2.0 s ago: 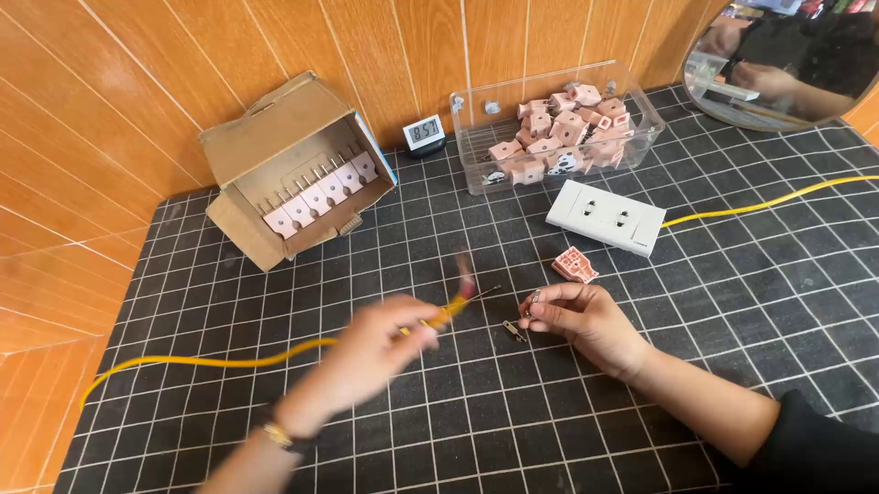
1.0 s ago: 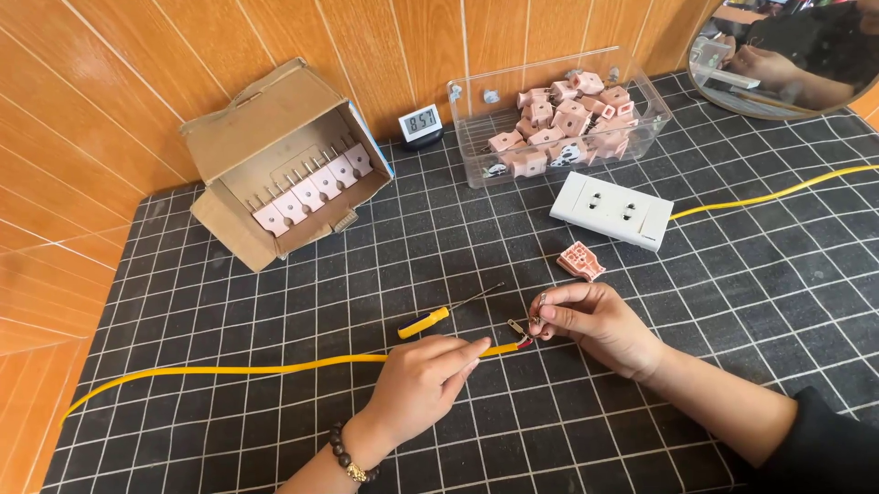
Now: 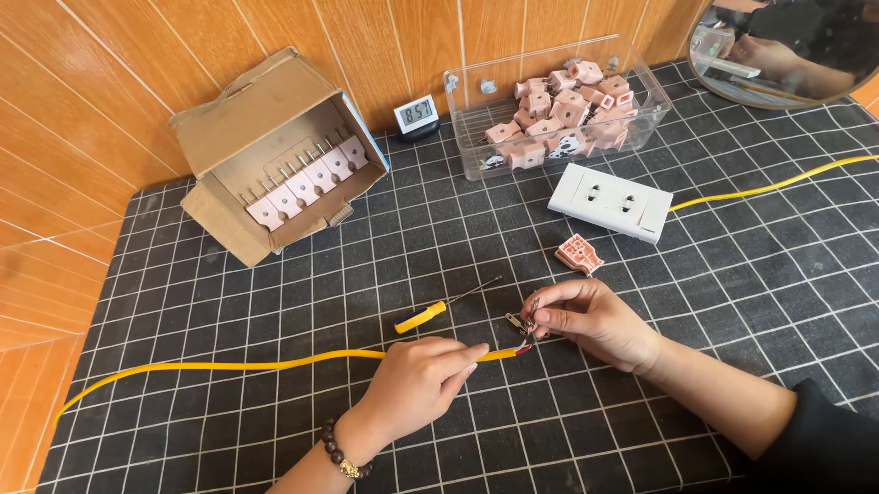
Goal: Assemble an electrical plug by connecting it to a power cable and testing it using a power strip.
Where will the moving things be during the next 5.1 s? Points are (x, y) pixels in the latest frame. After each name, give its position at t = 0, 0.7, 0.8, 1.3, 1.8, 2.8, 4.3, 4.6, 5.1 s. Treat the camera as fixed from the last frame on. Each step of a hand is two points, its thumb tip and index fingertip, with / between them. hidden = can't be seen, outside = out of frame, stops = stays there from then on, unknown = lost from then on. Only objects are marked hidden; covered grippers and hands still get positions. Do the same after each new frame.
yellow-handled screwdriver: (437, 307) (437, 307) (438, 309) (451, 321) (448, 329) (452, 330) (447, 319) (464, 357) (464, 365)
metal plug pin: (533, 312) (538, 294) (538, 292) (536, 291) (532, 292) (532, 296) (531, 287) (530, 285) (507, 277)
left hand: (472, 365)/(486, 350) (436, 324)/(436, 299) (422, 327)/(425, 294) (441, 331)/(442, 313) (434, 327)/(444, 337) (448, 342)/(449, 322) (452, 333)/(445, 314) (462, 360)/(464, 342) (465, 363)/(465, 351)
right hand: (538, 318)/(527, 316) (544, 298)/(534, 295) (544, 295)/(534, 291) (542, 294)/(533, 288) (537, 297)/(530, 293) (533, 300)/(527, 299) (538, 287)/(531, 284) (537, 287)/(533, 285) (515, 333)/(516, 323)

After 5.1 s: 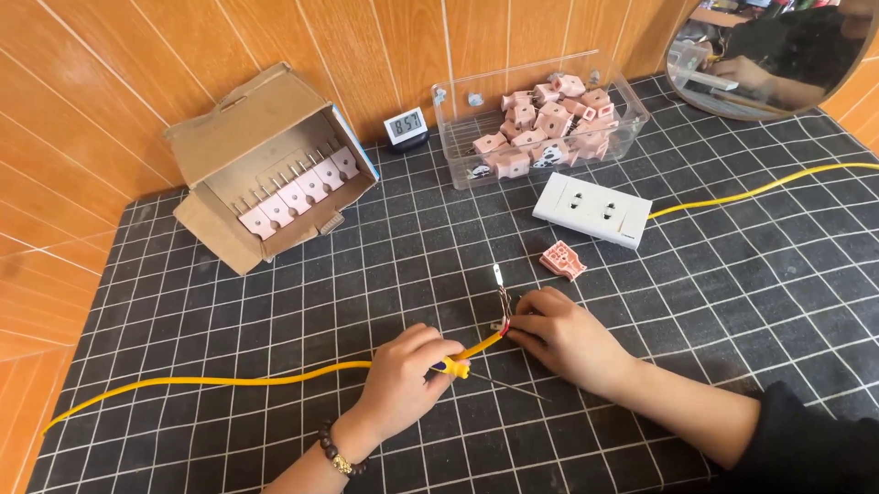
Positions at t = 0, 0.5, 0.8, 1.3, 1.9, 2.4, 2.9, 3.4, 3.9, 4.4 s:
yellow-handled screwdriver: (459, 369) (463, 374) (464, 375) (467, 378) (467, 380) (470, 381) (468, 375) (466, 374) (446, 337) (436, 338)
metal plug pin: (500, 283) (504, 285) (505, 287) (510, 290) stops
metal plug pin: (497, 325) (512, 323) (516, 317) (522, 305) (529, 294) (524, 302) stops
left hand: (460, 368)/(460, 356) (464, 372)/(465, 362) (465, 374)/(467, 363) (467, 379)/(470, 365) (465, 379)/(469, 365) (462, 383)/(469, 368) (468, 379)/(470, 363) (465, 375)/(466, 364) (447, 355)/(448, 330) (430, 340)/(438, 333)
right hand: (508, 337)/(509, 328) (523, 328)/(512, 311) (514, 333)/(517, 321) (528, 301)/(523, 299) (538, 300)/(528, 289) (532, 302)/(525, 303) (529, 305)/(518, 306) (529, 311)/(522, 310) stops

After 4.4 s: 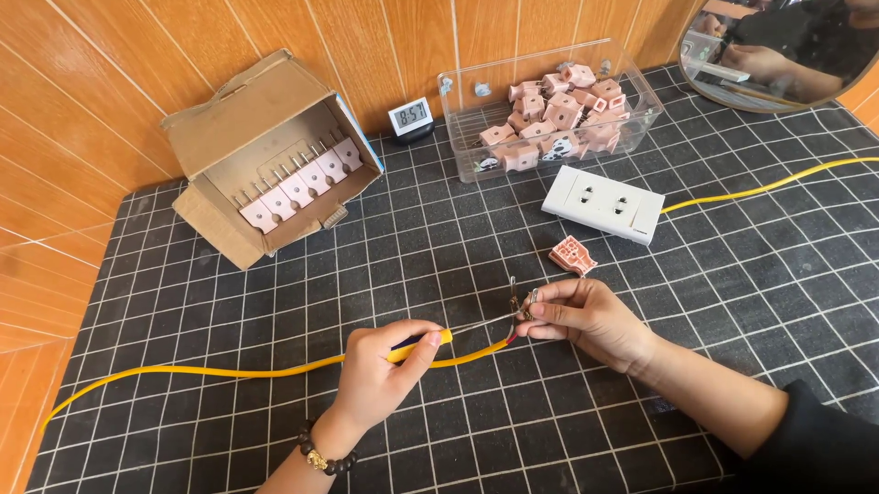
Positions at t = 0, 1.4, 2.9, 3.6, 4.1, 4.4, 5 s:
yellow power cable: (280, 372) (281, 371) (284, 377) (283, 378) (279, 392) (292, 384) (288, 387)
yellow-handled screwdriver: (442, 336) (451, 334) (417, 313) stops
metal plug pin: (514, 292) (515, 297) (494, 278) (503, 284) (477, 274) (521, 276) (521, 273)
metal plug pin: (530, 302) (527, 304) (500, 277) (510, 284) (484, 274) (528, 274) (532, 274)
pink plug housing half: (573, 255) (573, 255) (573, 255) (574, 261) (541, 288) (549, 282) (536, 292)
left hand: (437, 338)/(445, 331) (447, 342)/(452, 326) (472, 359)/(476, 346) (475, 364)/(477, 352) (467, 359)/(470, 358) (499, 360)/(514, 330) (481, 349)/(505, 327)
right hand: (536, 311)/(527, 307) (532, 315)/(526, 312) (546, 287)/(540, 268) (563, 268)/(563, 244) (532, 285)/(524, 279) (537, 279)/(521, 283) (532, 306)/(510, 271)

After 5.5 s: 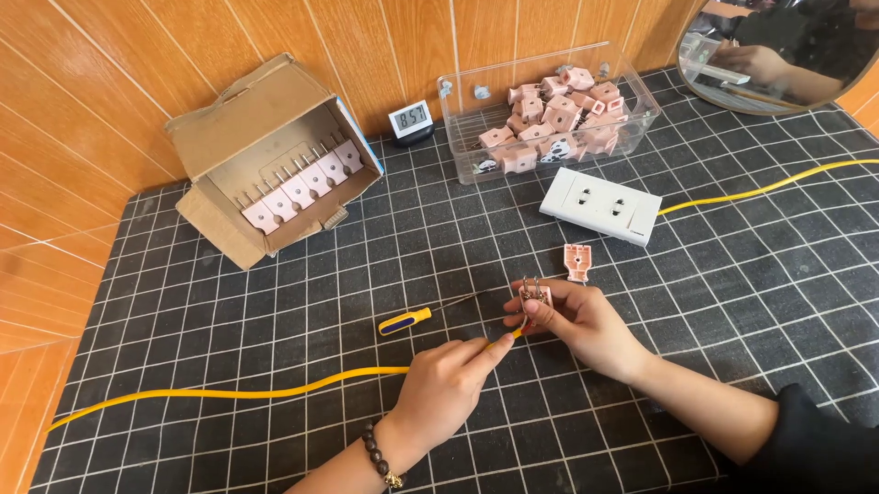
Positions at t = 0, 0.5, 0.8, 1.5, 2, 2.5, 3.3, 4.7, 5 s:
yellow power cable: (291, 391) (294, 401) (292, 393) (291, 417) (292, 420) (260, 411) (291, 403) (293, 391) (291, 389)
metal plug pin: (525, 288) (524, 293) (516, 295) (502, 348) (503, 351) hidden hidden hidden (509, 299)
metal plug pin: (536, 288) (539, 292) (536, 293) (515, 337) (513, 342) hidden hidden hidden (521, 296)
pink plug housing half: (536, 301) (534, 307) (532, 311) (517, 364) (517, 366) (510, 362) (516, 339) (526, 334) (520, 331)
pink plug housing half: (577, 261) (577, 261) (577, 261) (577, 261) (577, 261) (577, 261) (495, 313) (518, 323) (513, 316)
left hand: (478, 357)/(510, 337) (489, 369)/(521, 346) (503, 365)/(518, 347) (497, 340)/(510, 344) (503, 350)/(508, 349) (547, 297)/(553, 280) (502, 339)/(507, 293) (507, 346)/(514, 310) (500, 332)/(519, 302)
right hand: (528, 306)/(510, 289) (532, 300)/(504, 292) (528, 305)/(507, 307) (511, 354)/(491, 374) (506, 367)/(500, 388) (496, 344)/(491, 364) (501, 332)/(488, 342) (518, 332)/(498, 327) (513, 330)/(495, 333)

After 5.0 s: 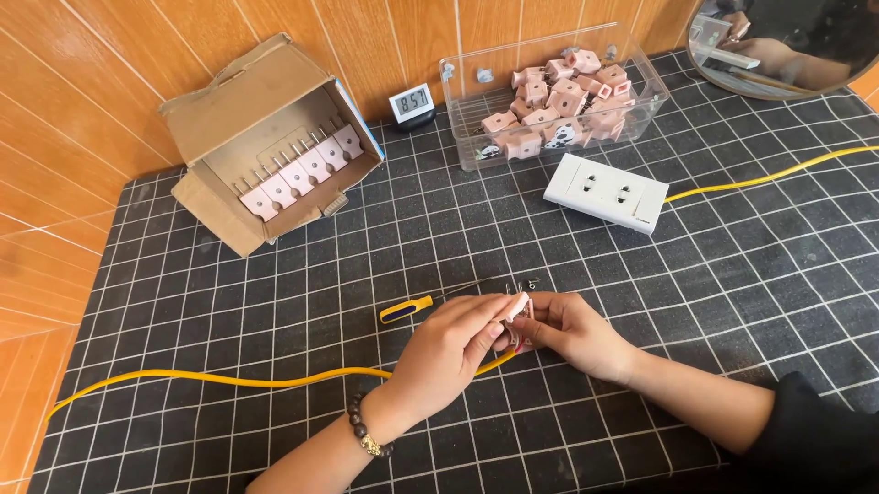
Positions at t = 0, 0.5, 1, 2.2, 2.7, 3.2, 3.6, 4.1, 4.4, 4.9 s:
yellow power cable: (286, 383) (288, 381) (289, 381) (295, 388) (293, 385) (282, 384) (278, 388) (270, 395) (275, 405) (285, 392)
metal plug pin: (521, 288) (522, 287) (522, 288) hidden (522, 287) hidden hidden hidden hidden (538, 294)
pink plug housing half: (519, 324) (526, 318) (524, 315) (523, 324) (526, 317) (518, 410) (509, 428) (503, 416) (512, 381) (532, 323)
pink plug housing half: (512, 309) (516, 316) (518, 317) (515, 307) (520, 317) (518, 404) (509, 423) (503, 411) (510, 376) (531, 321)
left hand: (499, 326)/(519, 295) (511, 345)/(517, 305) (520, 352)/(521, 306) (502, 324)/(513, 296) (509, 345)/(517, 307) (485, 309)/(495, 298) (500, 335)/(517, 299) (499, 320)/(495, 328) (478, 334)/(477, 329) (463, 339)/(477, 313)
right hand: (512, 323)/(494, 325) (522, 336)/(492, 306) (512, 330)/(490, 313) (519, 314)/(509, 335) (523, 324)/(504, 329) (514, 407)/(491, 397) (511, 421)/(487, 401) (504, 419)/(480, 397) (506, 407)/(493, 383) (521, 339)/(505, 327)

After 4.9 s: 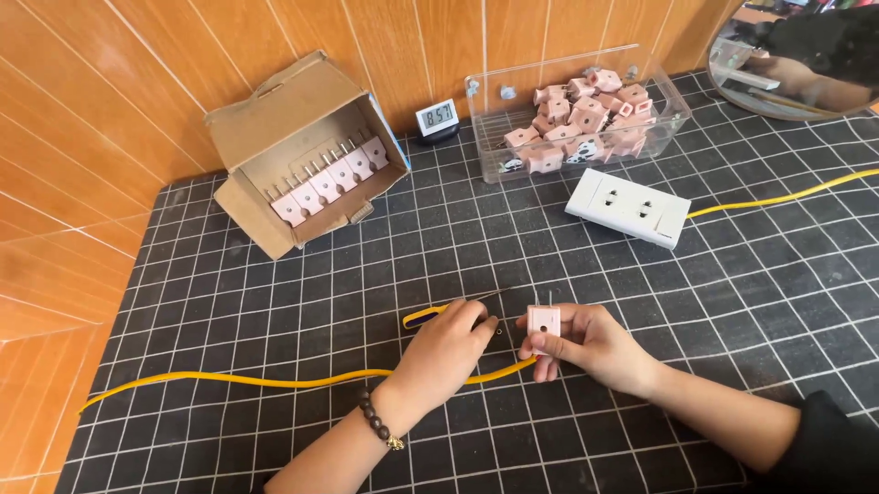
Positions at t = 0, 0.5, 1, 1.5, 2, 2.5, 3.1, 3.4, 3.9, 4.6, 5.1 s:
yellow power cable: (308, 383) (311, 378) (309, 375) (310, 375) (305, 373) (304, 375) (307, 383) (305, 380) (305, 372) (308, 362) (309, 361)
yellow-handled screwdriver: (439, 309) (439, 309) (439, 309) (439, 309) (439, 309) (439, 309) (439, 309) (439, 309) (439, 309) (462, 287) (475, 296)
metal plug pin: (537, 299) (532, 296) (524, 305) (515, 314) (473, 288) (491, 300) hidden hidden hidden (543, 254) (542, 255)
metal plug pin: (551, 299) (544, 296) (537, 306) (529, 316) (484, 284) (503, 298) hidden hidden hidden (557, 253) (554, 256)
pink plug housing half: (544, 327) (537, 322) (530, 327) (524, 336) (495, 313) (510, 327) (527, 348) (524, 343) (534, 323) (555, 282) (555, 281)
pink plug housing half: (544, 324) (537, 321) (527, 327) (520, 337) (489, 314) (501, 328) (522, 349) (516, 343) (533, 325) (552, 280) (549, 283)
small dark screw: hidden hidden (525, 332) (521, 344) hidden hidden hidden hidden (535, 329) (552, 281) (549, 285)
small metal nut: (500, 332) (500, 332) hidden hidden hidden hidden (538, 331) hidden hidden hidden hidden
left hand: (476, 341)/(491, 316) (468, 333)/(473, 325) (517, 346)/(519, 335) (528, 355)/(515, 316) (494, 315)/(491, 300) (513, 329)/(506, 311) (528, 357)/(521, 332) (524, 350)/(515, 325) (497, 326)/(500, 307) (462, 309)/(460, 289) (466, 319)/(467, 303)
right hand: (534, 341)/(518, 331) (527, 343)/(510, 326) (524, 352)/(502, 326) (521, 367)/(502, 305) (517, 351)/(504, 323) (528, 336)/(531, 332) (529, 337)/(516, 338) (533, 334)/(516, 340) (533, 348)/(528, 322) (551, 292)/(559, 290) (550, 297)/(554, 290)

